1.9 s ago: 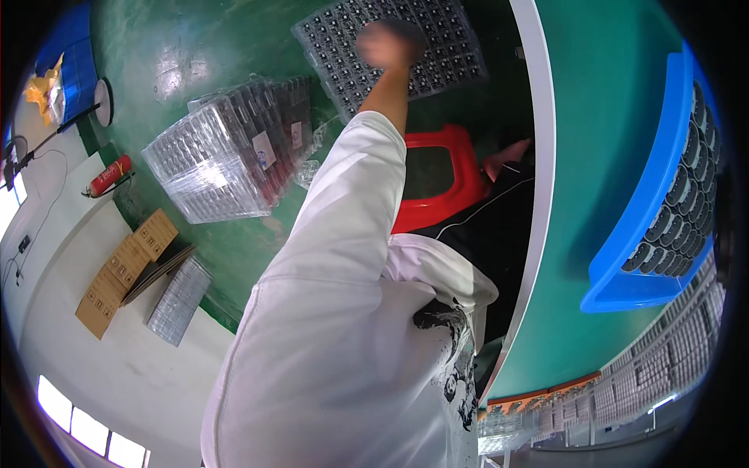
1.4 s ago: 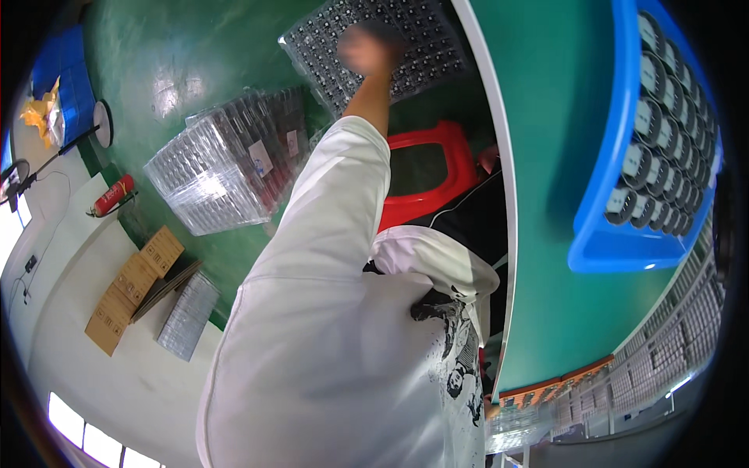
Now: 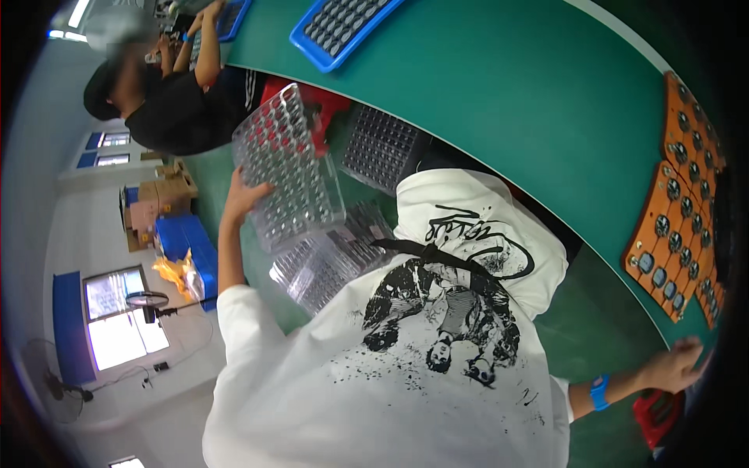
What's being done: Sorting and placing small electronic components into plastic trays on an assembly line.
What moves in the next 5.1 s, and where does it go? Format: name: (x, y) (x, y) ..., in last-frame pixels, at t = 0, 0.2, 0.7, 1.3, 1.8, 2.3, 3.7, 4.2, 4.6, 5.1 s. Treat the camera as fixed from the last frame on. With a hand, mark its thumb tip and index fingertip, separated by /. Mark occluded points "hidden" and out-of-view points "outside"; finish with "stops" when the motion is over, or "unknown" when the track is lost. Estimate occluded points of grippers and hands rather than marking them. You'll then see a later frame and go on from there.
clear plastic tray of circuit boards: (288, 167) (263, 174) (478, 184) (561, 163) (529, 102) (541, 93) (546, 104) stops
left hand: (272, 187)/(243, 165) (247, 203)/(224, 169) (376, 196)/(408, 32) (571, 190)/(586, 89) (546, 115)/(529, 23) (564, 99)/(524, 18) (434, 7)/outside (413, 4)/outside (409, 12)/outside (399, 13)/outside

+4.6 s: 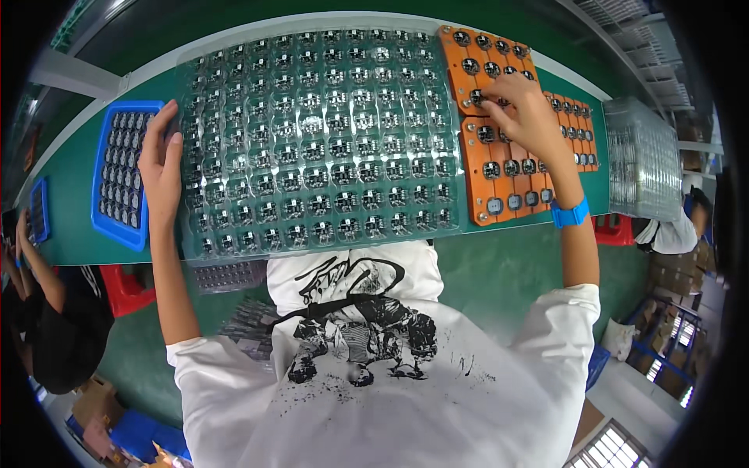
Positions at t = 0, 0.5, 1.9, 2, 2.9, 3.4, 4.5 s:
small black circuit board: hidden (414, 44) (591, 141) (591, 141) (589, 140) hidden (590, 138)
left hand: (176, 136)/(174, 108) (167, 142)/(168, 113) (158, 144)/(161, 118) unknown
right hand: (490, 104)/(490, 95) (419, 43)/(414, 38) (595, 148)/(594, 139) (595, 147)/(593, 138) (591, 143)/(590, 139) (574, 105)/(577, 109) (598, 170)/(596, 165)

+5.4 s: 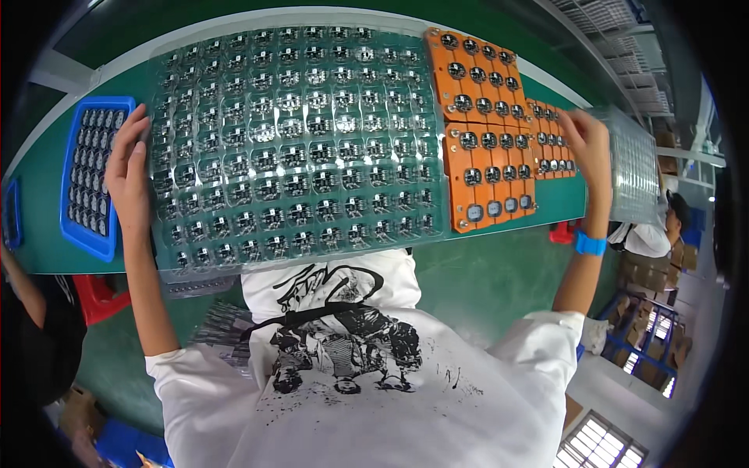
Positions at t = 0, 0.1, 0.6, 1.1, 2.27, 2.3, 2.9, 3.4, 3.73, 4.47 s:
small black circuit board: hidden hidden (521, 60) (574, 170) stops
small black circuit board: hidden hidden hidden hidden hidden hidden hidden hidden (395, 48) (409, 18)
left hand: (139, 143)/(146, 121) (140, 142)/(147, 120) (118, 149)/(119, 128) (130, 142)/(139, 120) unknown
right hand: (562, 117)/(565, 121) (490, 81)/(497, 82) (520, 67)/(516, 59) (575, 171)/(575, 169) (576, 170)/(576, 166) (575, 171)/(576, 167) (577, 166)/(582, 163) (430, 66)/(429, 54) (401, 45)/(402, 40) (419, 21)/(422, 16)

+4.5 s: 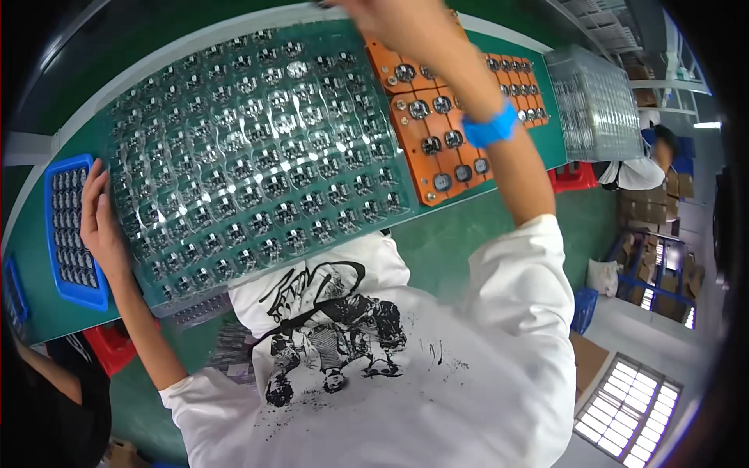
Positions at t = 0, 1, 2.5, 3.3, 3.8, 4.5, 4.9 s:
small black circuit board: (324, 4) (442, 183) stops
left hand: (100, 197)/(95, 179) (95, 194)/(100, 171) (83, 201)/(81, 178) (81, 201)/(79, 177) (96, 196)/(97, 169) (90, 196)/(92, 171) (415, 274)/(425, 249)
right hand: (331, 4)/outside (469, 197)/(459, 188) (478, 188)/(475, 181) (477, 182)/(471, 176) (480, 183)/(472, 176) (478, 182)/(469, 176) (474, 184)/(472, 176)

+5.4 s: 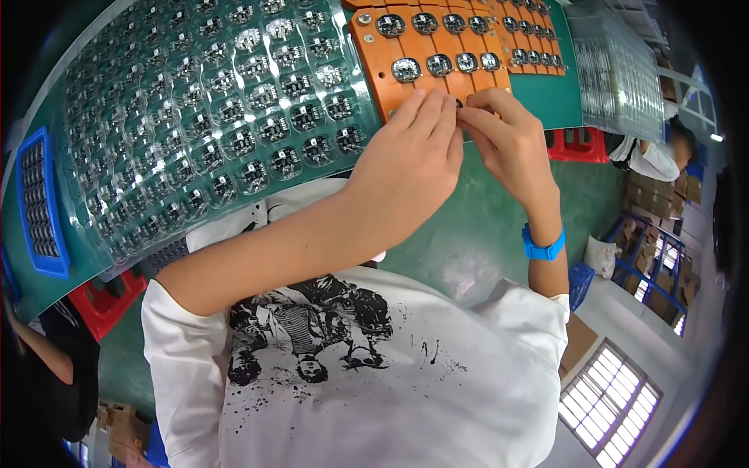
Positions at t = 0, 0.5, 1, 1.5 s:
left hand: (430, 162)/(446, 126) (423, 149)/(437, 116) (421, 147)/(434, 116) (420, 144)/(431, 114)

